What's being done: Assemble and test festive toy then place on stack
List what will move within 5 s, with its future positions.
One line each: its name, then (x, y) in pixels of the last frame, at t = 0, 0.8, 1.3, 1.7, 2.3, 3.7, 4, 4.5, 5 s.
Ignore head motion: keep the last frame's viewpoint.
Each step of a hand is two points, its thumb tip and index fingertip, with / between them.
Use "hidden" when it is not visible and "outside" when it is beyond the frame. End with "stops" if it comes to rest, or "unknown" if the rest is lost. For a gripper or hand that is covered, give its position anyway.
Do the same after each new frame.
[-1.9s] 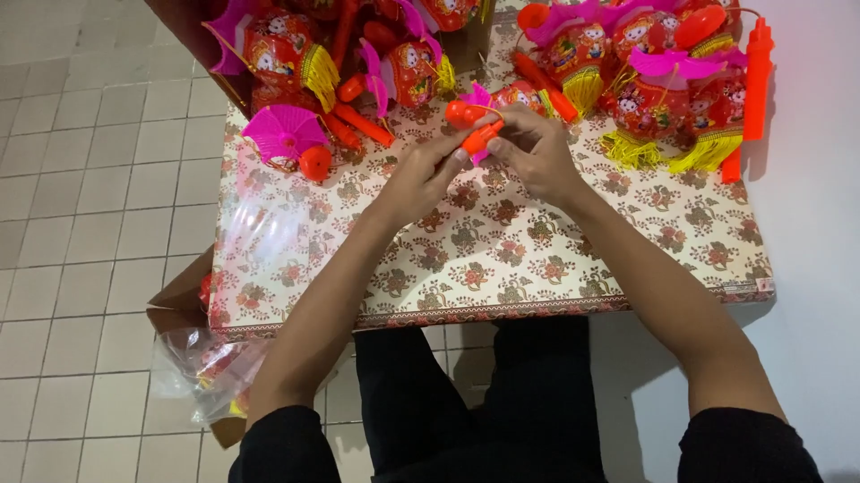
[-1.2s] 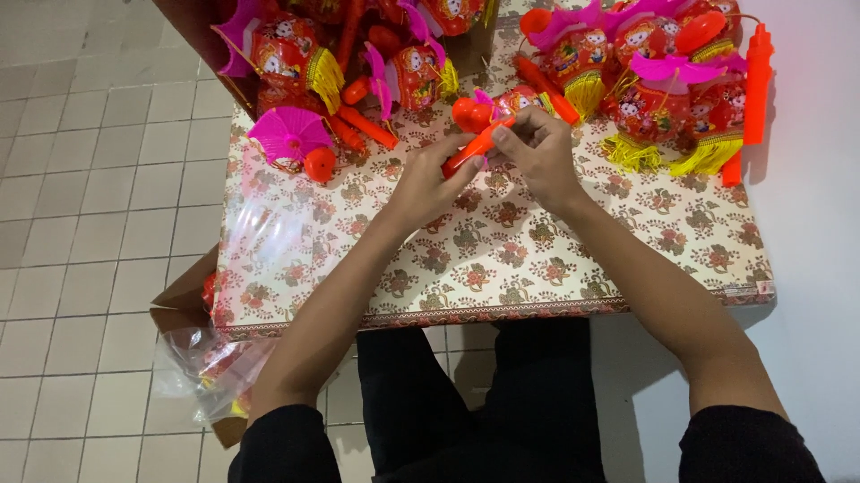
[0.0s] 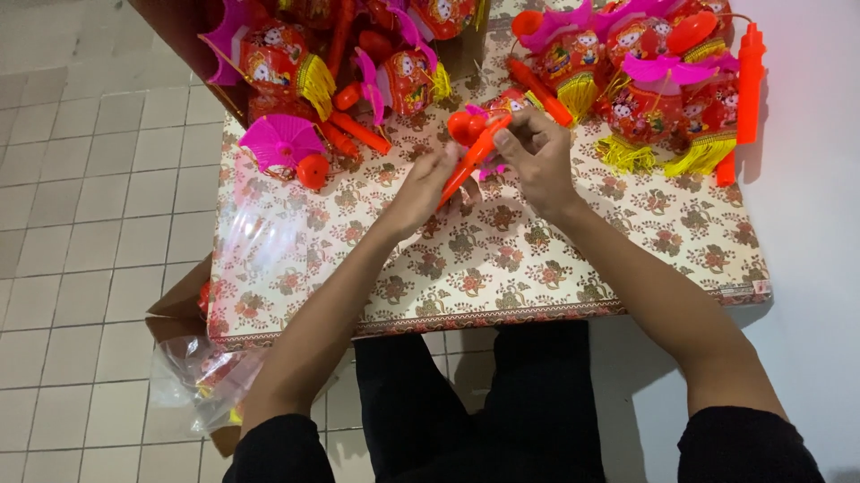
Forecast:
red toy lantern with pink roof and yellow tassel: (503, 110) (503, 110) (503, 110) (503, 110) (503, 110) (489, 145) (485, 127) (509, 108) (507, 105)
orange tubular lantern handle: (469, 162) (476, 158) (478, 157) (475, 168) (478, 165) (413, 113) (403, 108) (398, 107) (406, 111)
left hand: (459, 151)/(475, 164) (480, 169)/(479, 170) (474, 166)/(491, 168) (463, 154)/(489, 159) (488, 178)/(479, 170) (420, 121)/(412, 93) (401, 120)/(398, 93) (393, 114)/(416, 110) (408, 118)/(422, 127)
right hand: (497, 128)/(496, 132) (498, 133)/(499, 137) (497, 129)/(497, 135) (498, 125)/(494, 133) (492, 136)/(498, 149) (502, 166)/(482, 115) (478, 161)/(488, 91) (475, 136)/(535, 70) (474, 136)/(531, 70)

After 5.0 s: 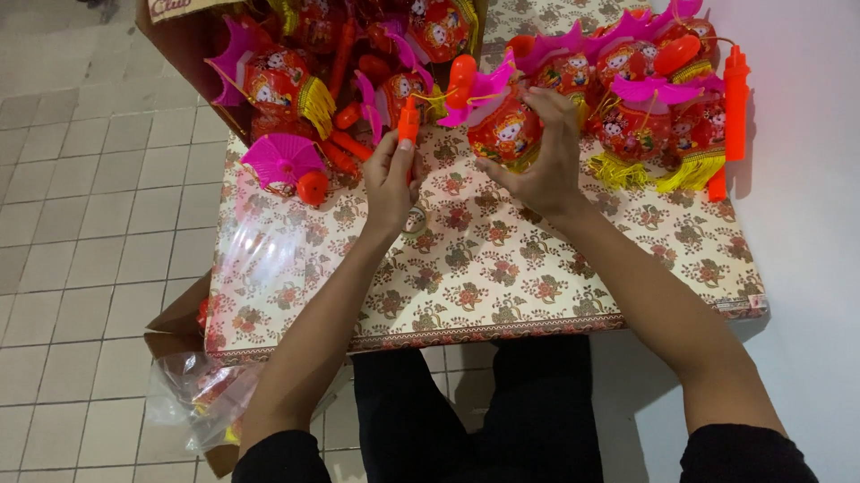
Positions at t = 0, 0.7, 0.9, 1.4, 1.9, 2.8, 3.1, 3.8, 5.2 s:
orange tubular lantern handle: (407, 134) (438, 147) (439, 149) (470, 175) (474, 177) (477, 179) (476, 182) (471, 175) (467, 166)
left hand: (409, 140)/(422, 149) (446, 162)/(443, 146) (448, 164)/(442, 141) (474, 198)/(473, 169) (471, 194)/(474, 184) (473, 186)/(475, 167) (478, 202)/(469, 188) (481, 192)/(473, 176) (471, 179)/(466, 175)
right hand: (473, 157)/(526, 95) (480, 168)/(501, 97) (471, 161)/(499, 93) (465, 169)/(485, 183) (477, 162)/(483, 179) (489, 155)/(499, 177) (479, 166)/(495, 177) (473, 164)/(484, 172) (482, 164)/(477, 149)

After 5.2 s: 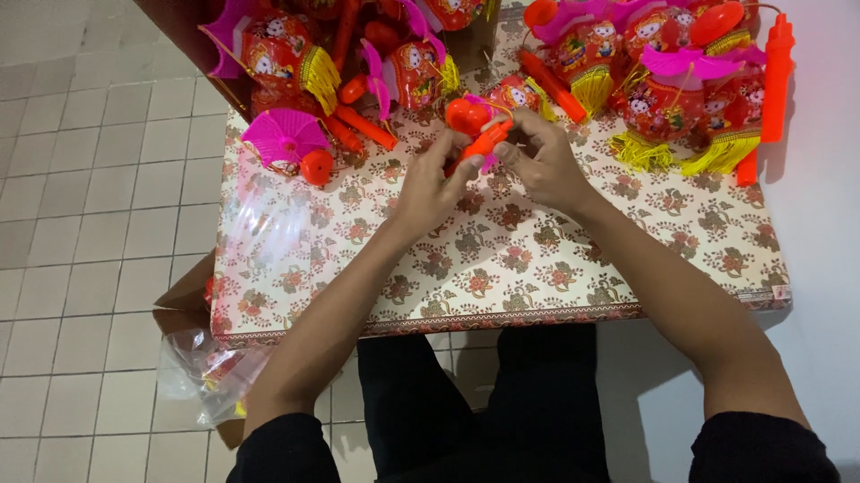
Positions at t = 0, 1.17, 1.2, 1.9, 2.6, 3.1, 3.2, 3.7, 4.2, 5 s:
orange tubular lantern handle: (477, 146) (457, 143) (457, 143) (457, 161) (379, 106) (390, 106) (401, 114) (417, 133) (396, 119) (382, 95)
blue and white battery: hidden (467, 133) (466, 133) (446, 162) (430, 186) (412, 193) stops
blue and white battery: hidden hidden hidden hidden hidden hidden hidden hidden (452, 147) (414, 187)
left hand: (482, 161)/(476, 156) (448, 136)/(467, 161) (446, 134)/(466, 162) (474, 173)/(447, 188) (370, 93)/(383, 139) (390, 97)/(399, 139) (402, 106)/(407, 144) (448, 150)/(452, 130) (433, 133)/(426, 112) (395, 95)/(385, 83)
right hand: (494, 144)/(489, 128) (486, 151)/(487, 129) (486, 152)/(487, 130) (474, 176)/(469, 165) (443, 195)/(450, 200) (431, 206)/(438, 198) (429, 208)/(441, 198) (457, 153)/(453, 134) (462, 154)/(459, 146) (426, 194)/(437, 200)

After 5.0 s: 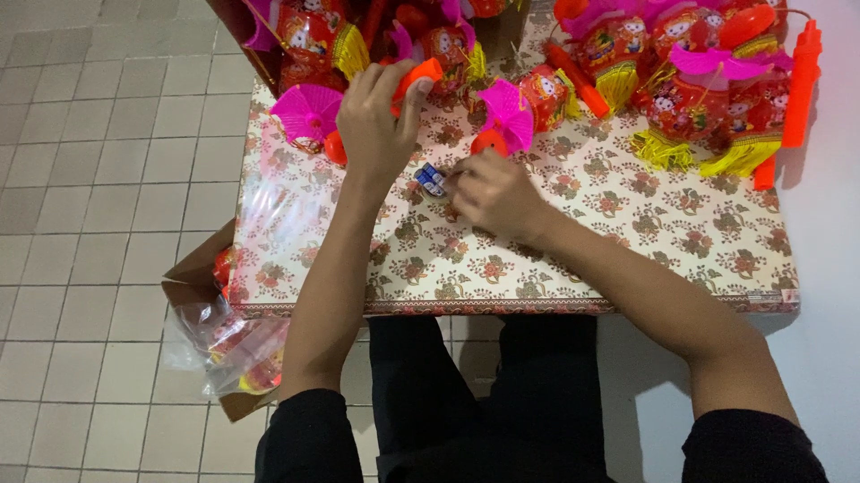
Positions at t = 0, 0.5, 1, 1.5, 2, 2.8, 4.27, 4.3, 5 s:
orange tubular lantern handle: (413, 79) (441, 100) (465, 128) (494, 160) (496, 158) (500, 148) stops
left hand: (426, 80)/(415, 67) (455, 105)/(449, 100) (476, 137)/(477, 132) (509, 168)/(522, 162) (505, 159)/(515, 176) (492, 146)/(520, 134) (501, 150)/(509, 152) (495, 143)/(510, 152) (511, 173)/(502, 152)
right hand: (446, 184)/(457, 190) (508, 213)/(501, 191) (514, 142)/(505, 127) (520, 126)/(512, 110) (521, 123)/(510, 106) (535, 114)/(530, 99) (532, 115)/(533, 104) stops

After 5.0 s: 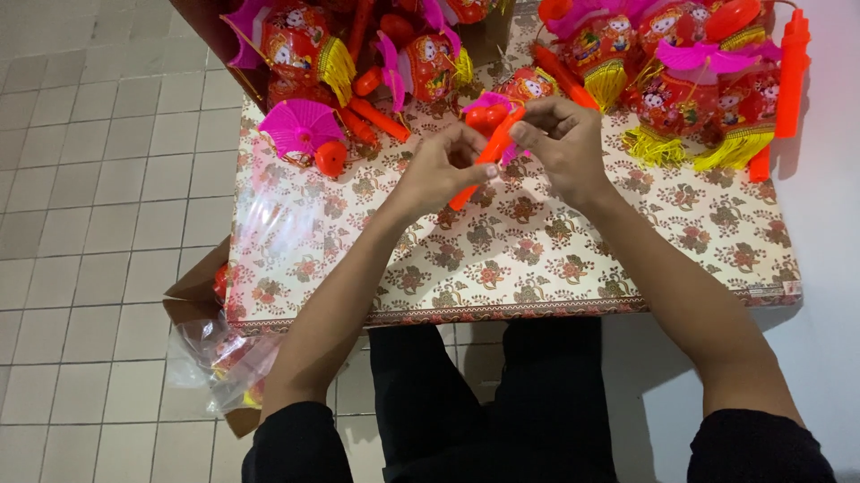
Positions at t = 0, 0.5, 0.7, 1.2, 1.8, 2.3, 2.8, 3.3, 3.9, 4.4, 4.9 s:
red toy lantern with pink roof and yellow tassel: (525, 90) (525, 90) (525, 90) (518, 98) (511, 109) (510, 108) (517, 110) (531, 120) (531, 129) (524, 120) (488, 95)
orange tubular lantern handle: (488, 157) (488, 166) (490, 147) (446, 102) (432, 114) (417, 106) (428, 114) (446, 144) (479, 188) (439, 157) (384, 102)
left hand: (497, 178)/(487, 157) (495, 168)/(494, 160) (498, 166)/(487, 146) (449, 110)/(454, 112) (503, 159)/(414, 88) (478, 139)/(388, 87) (492, 152)/(408, 81) (505, 184)/(472, 113) (513, 186)/(493, 155) (492, 171)/(472, 128) (449, 137)/(387, 78)
right hand: (511, 124)/(516, 113) (508, 128)/(514, 118) (510, 127)/(517, 115) (524, 127)/(516, 75) (492, 140)/(522, 87) (523, 134)/(530, 67) (523, 118)/(537, 67) (534, 116)/(558, 57) (552, 106)/(544, 76) (575, 84)/(546, 76) (523, 128)/(536, 90)

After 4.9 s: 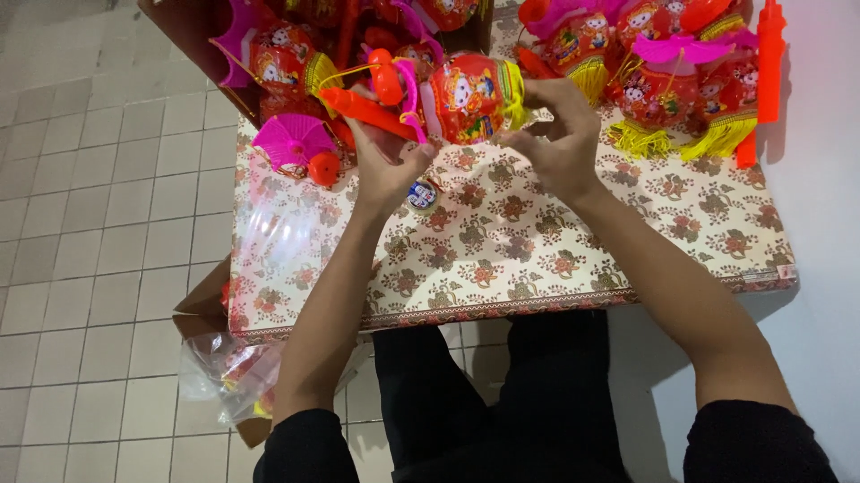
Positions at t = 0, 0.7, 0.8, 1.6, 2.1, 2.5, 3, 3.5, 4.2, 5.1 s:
red toy lantern with pink roof and yellow tassel: (465, 99) (467, 103) (465, 103) (444, 89) (439, 86) (456, 101) (477, 119) (511, 95) (523, 84) (686, 130)
orange tubular lantern handle: (368, 113) (374, 112) (375, 112) (356, 101) (346, 96) (364, 97) (384, 105) (396, 113) (414, 123) (590, 143)
left hand: (433, 143)/(370, 88) (435, 140)/(368, 83) (436, 139)/(367, 81) (415, 120)/(358, 74) (398, 113)/(349, 72) (415, 124)/(369, 72) (444, 142)/(387, 75) (440, 130)/(410, 84) (435, 123)/(422, 96) (610, 154)/(579, 89)
right hand: (504, 130)/(516, 92) (507, 119)/(527, 98) (510, 112)/(518, 101) (491, 128)/(511, 71) (501, 125)/(505, 122) (512, 110)/(512, 94) (496, 155)/(498, 72) (520, 126)/(531, 79) (535, 110)/(543, 63) (652, 146)/(772, 111)

